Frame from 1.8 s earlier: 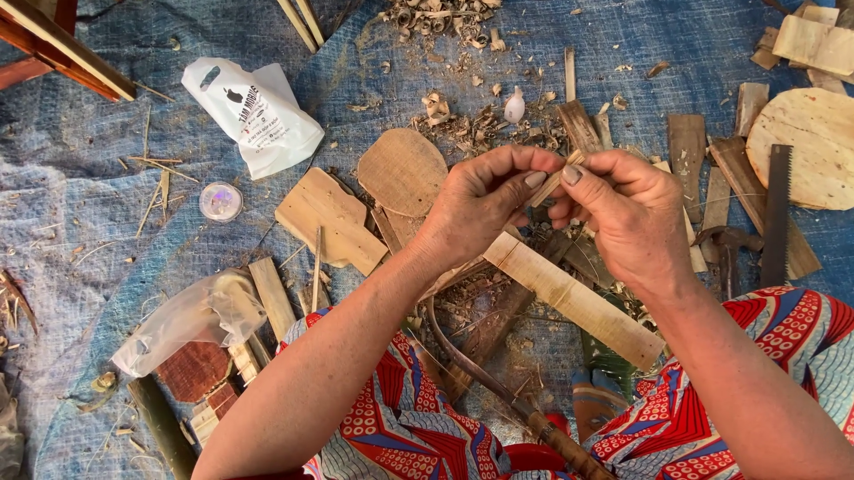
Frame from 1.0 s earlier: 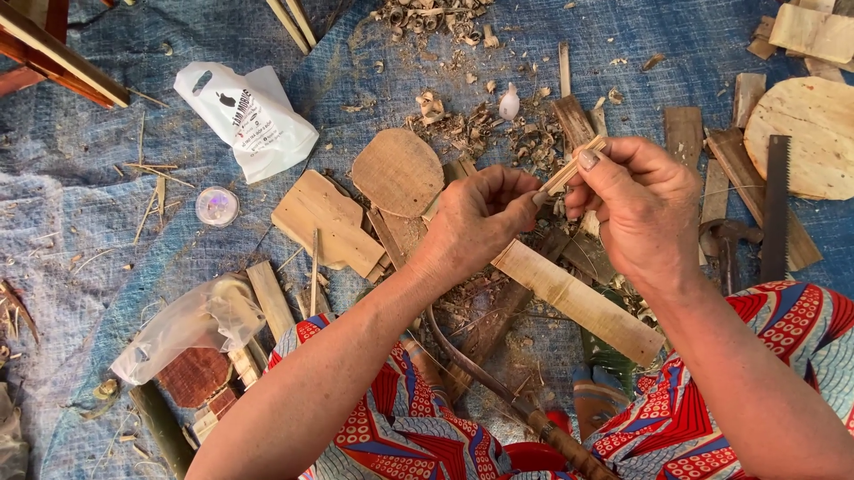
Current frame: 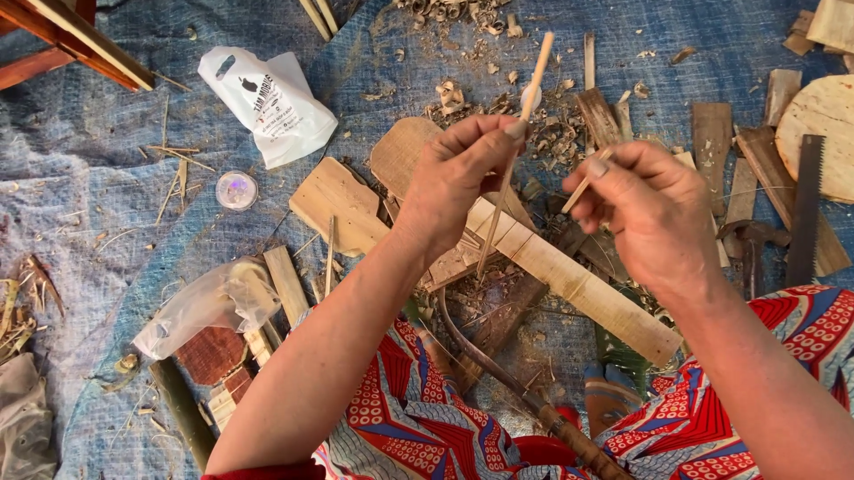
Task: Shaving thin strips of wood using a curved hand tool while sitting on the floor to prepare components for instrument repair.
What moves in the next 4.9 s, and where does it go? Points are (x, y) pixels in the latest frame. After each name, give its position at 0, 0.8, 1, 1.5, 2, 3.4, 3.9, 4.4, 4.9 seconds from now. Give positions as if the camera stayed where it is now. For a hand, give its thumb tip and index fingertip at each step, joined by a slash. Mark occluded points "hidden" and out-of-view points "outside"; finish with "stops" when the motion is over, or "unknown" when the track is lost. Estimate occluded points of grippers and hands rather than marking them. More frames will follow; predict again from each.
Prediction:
curved knife with wooden handle: (523, 397) (523, 397) (523, 397) (523, 397) (523, 414) (582, 306) (578, 315) (587, 315) (594, 316)
long thin wooden stick: (526, 113) (508, 114) (509, 109) (487, 111) (490, 116) (568, 203) (566, 205) (572, 220) (579, 218)
short wooden strip: (584, 184) (479, 254) (448, 258) (434, 261) (419, 263) hidden hidden hidden hidden
left hand: (512, 130)/(522, 141) (502, 128)/(510, 127) (499, 128)/(509, 120) (482, 128)/(487, 127) (465, 140)/(472, 143) (536, 223)/(527, 232) (528, 225)/(523, 232) (529, 241)/(553, 227) (534, 247)/(561, 209)
right hand: (595, 174)/(589, 170) (502, 247)/(496, 242) (487, 265)/(480, 256) (476, 271)/(478, 267) (481, 382)/(475, 368) (573, 296)/(546, 204) (565, 294)/(536, 209) (570, 294)/(556, 231) (570, 286)/(558, 214)

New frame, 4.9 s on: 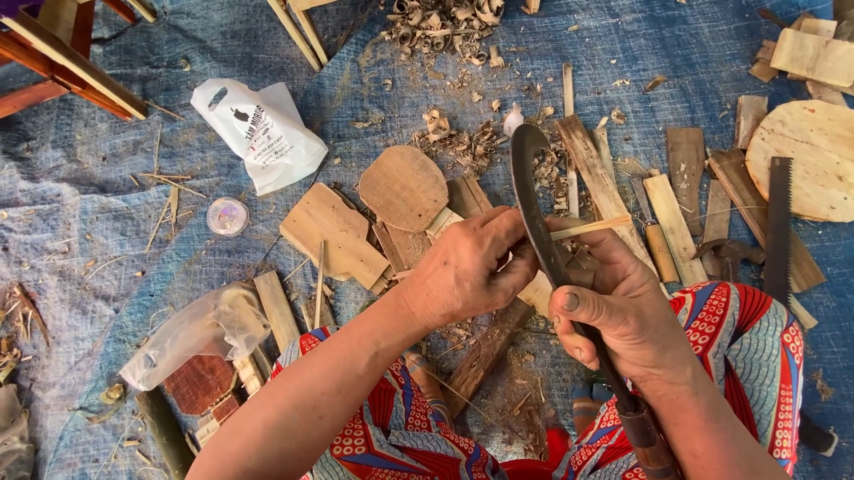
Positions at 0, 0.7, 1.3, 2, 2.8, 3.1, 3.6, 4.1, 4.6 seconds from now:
long thin wooden stick: (571, 232) (576, 241) (572, 249) (572, 253) (580, 257) (574, 249) (574, 268) (581, 265) (582, 262)
left hand: (529, 260)/(554, 223) (528, 265)/(559, 233) (525, 277)/(564, 243) (520, 280)/(563, 250) (533, 281)/(548, 251) (524, 275)/(536, 264) (519, 297)/(519, 293) (539, 281)/(556, 275) (539, 273)/(569, 262)
right hand: (564, 298)/(551, 227) (567, 304)/(553, 234) (563, 308)/(554, 244) (565, 312)/(547, 248) (570, 307)/(559, 246) (571, 311)/(550, 236) (567, 322)/(551, 257) (571, 309)/(559, 260) (569, 320)/(553, 252)

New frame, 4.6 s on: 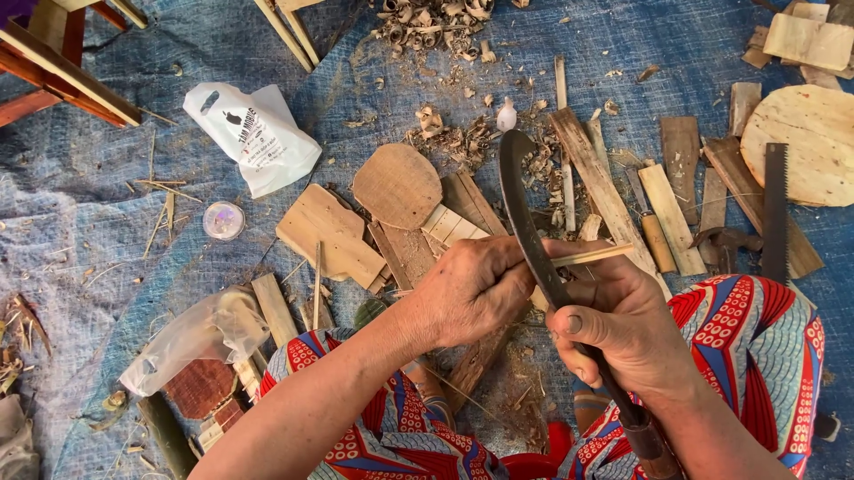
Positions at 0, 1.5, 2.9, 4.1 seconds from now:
curved knife with wooden handle: (586, 344) (593, 348) (510, 400) (513, 414)
long thin wooden stick: (576, 259) (579, 260) (485, 171) (518, 209)
left hand: (533, 271)/(563, 260) (536, 278)/(569, 258) (465, 188)/(471, 201) (500, 217)/(498, 218)
right hand: (565, 317)/(548, 250) (572, 320)/(561, 261) (483, 385)/(482, 366) (539, 207)/(536, 209)

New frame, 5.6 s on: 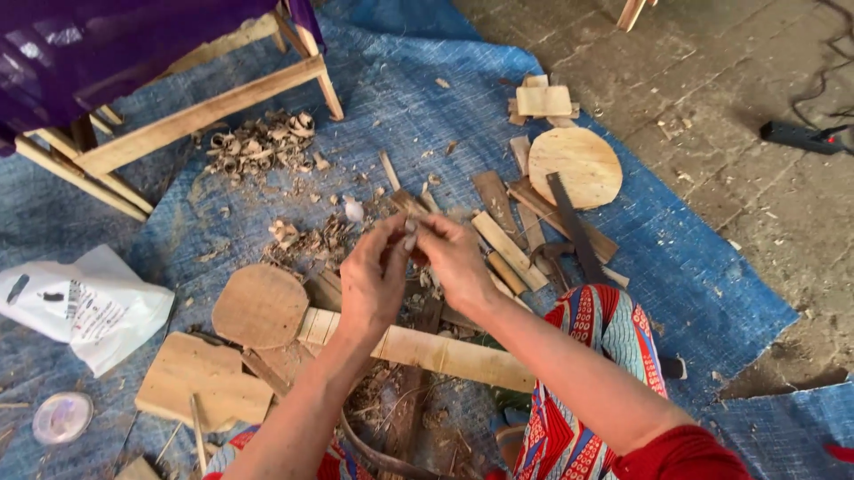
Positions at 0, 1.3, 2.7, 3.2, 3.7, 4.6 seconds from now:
curved knife with wooden handle: (407, 469) (411, 472) (264, 327) (270, 329) (300, 336) (314, 341)
long thin wooden stick: (410, 233) (201, 261) (282, 255) (289, 256) (291, 260) (297, 265)
left hand: (412, 239)/(402, 213) (204, 270)/(203, 244) (276, 275)/(272, 260) (280, 268)/(281, 253) (287, 268)/(280, 256) (290, 275)/(291, 269)
right hand: (407, 220)/(402, 234) (464, 472)/(455, 462) (329, 312)/(286, 253) (327, 314)/(289, 259) (335, 316)/(303, 253) (336, 323)/(312, 263)

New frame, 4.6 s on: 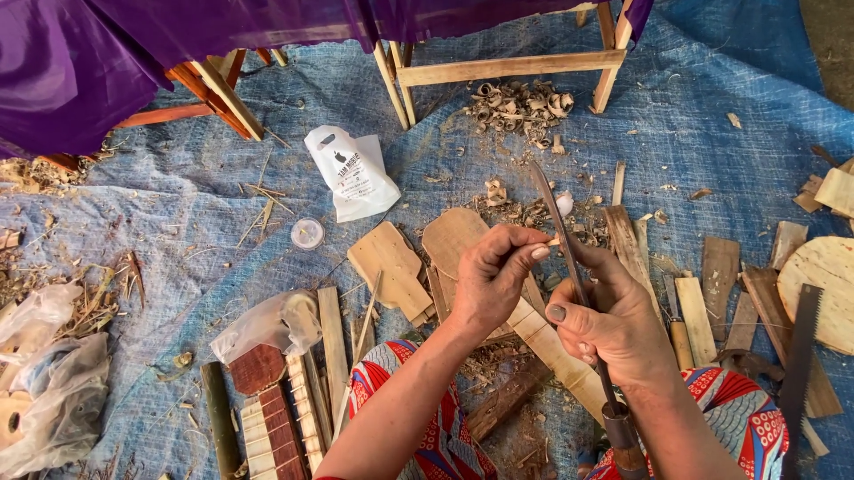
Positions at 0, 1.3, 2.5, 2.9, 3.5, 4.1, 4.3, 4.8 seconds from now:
curved knife with wooden handle: (599, 357) (605, 357) (625, 348) (627, 348) (608, 363) (607, 370) stops
long thin wooden stick: (552, 243) (565, 267) (567, 265) (547, 240) (557, 248) (559, 250) (559, 250) (561, 258)
left hand: (542, 248)/(544, 242) (553, 268)/(557, 269) (555, 268)/(566, 263) (537, 251)/(544, 221) (553, 263)/(551, 247) (555, 261)/(554, 249) (556, 261)/(553, 250) (552, 267)/(552, 256)
right hand: (556, 312)/(565, 247) (568, 297)/(581, 280) (601, 289)/(598, 240) (608, 292)/(602, 224) (582, 307)/(571, 257) (580, 314)/(567, 262) (580, 314)/(567, 268) (575, 326)/(570, 270)

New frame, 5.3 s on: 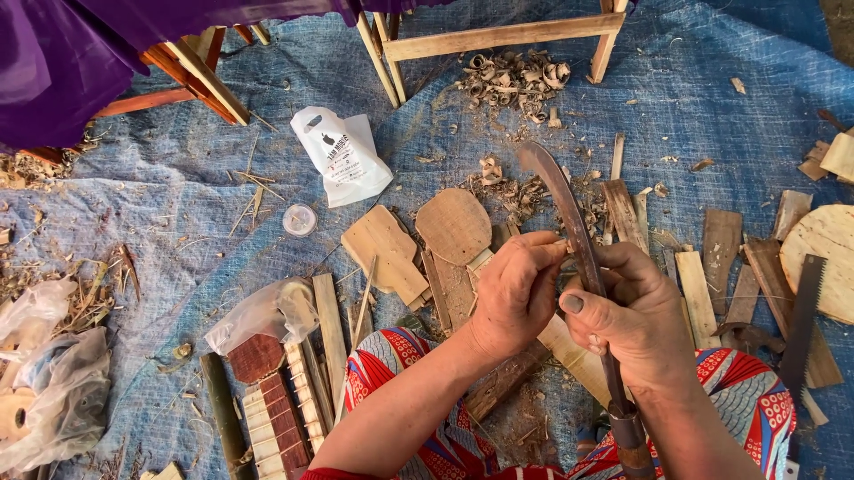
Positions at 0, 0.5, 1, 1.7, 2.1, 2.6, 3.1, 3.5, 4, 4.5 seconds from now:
curved knife with wooden handle: (608, 357) (612, 340) (602, 334) (605, 315) (600, 302) (594, 296) (598, 304) (602, 301) (641, 294) (621, 314)
long thin wooden stick: (567, 248) (570, 232) (561, 231) (564, 214) (563, 207) (556, 197) (556, 208) (560, 207) (505, 175) (539, 195)
left hand: (557, 261)/(558, 252) (559, 238)/(567, 225) (554, 231)/(564, 224) (555, 207)/(560, 204) (551, 204)/(558, 195) (550, 201)/(553, 192) (549, 207)/(553, 197) (554, 207)/(557, 197) (501, 178)/(503, 154) (545, 206)/(543, 187)
right hand: (577, 307)/(586, 259) (583, 276)/(588, 241) (573, 270)/(580, 246) (580, 233)/(583, 221) (555, 225)/(568, 200) (553, 222)/(562, 197) (548, 226)/(565, 202) (557, 224)/(572, 203) (648, 179)/(616, 183) (607, 219)/(598, 168)

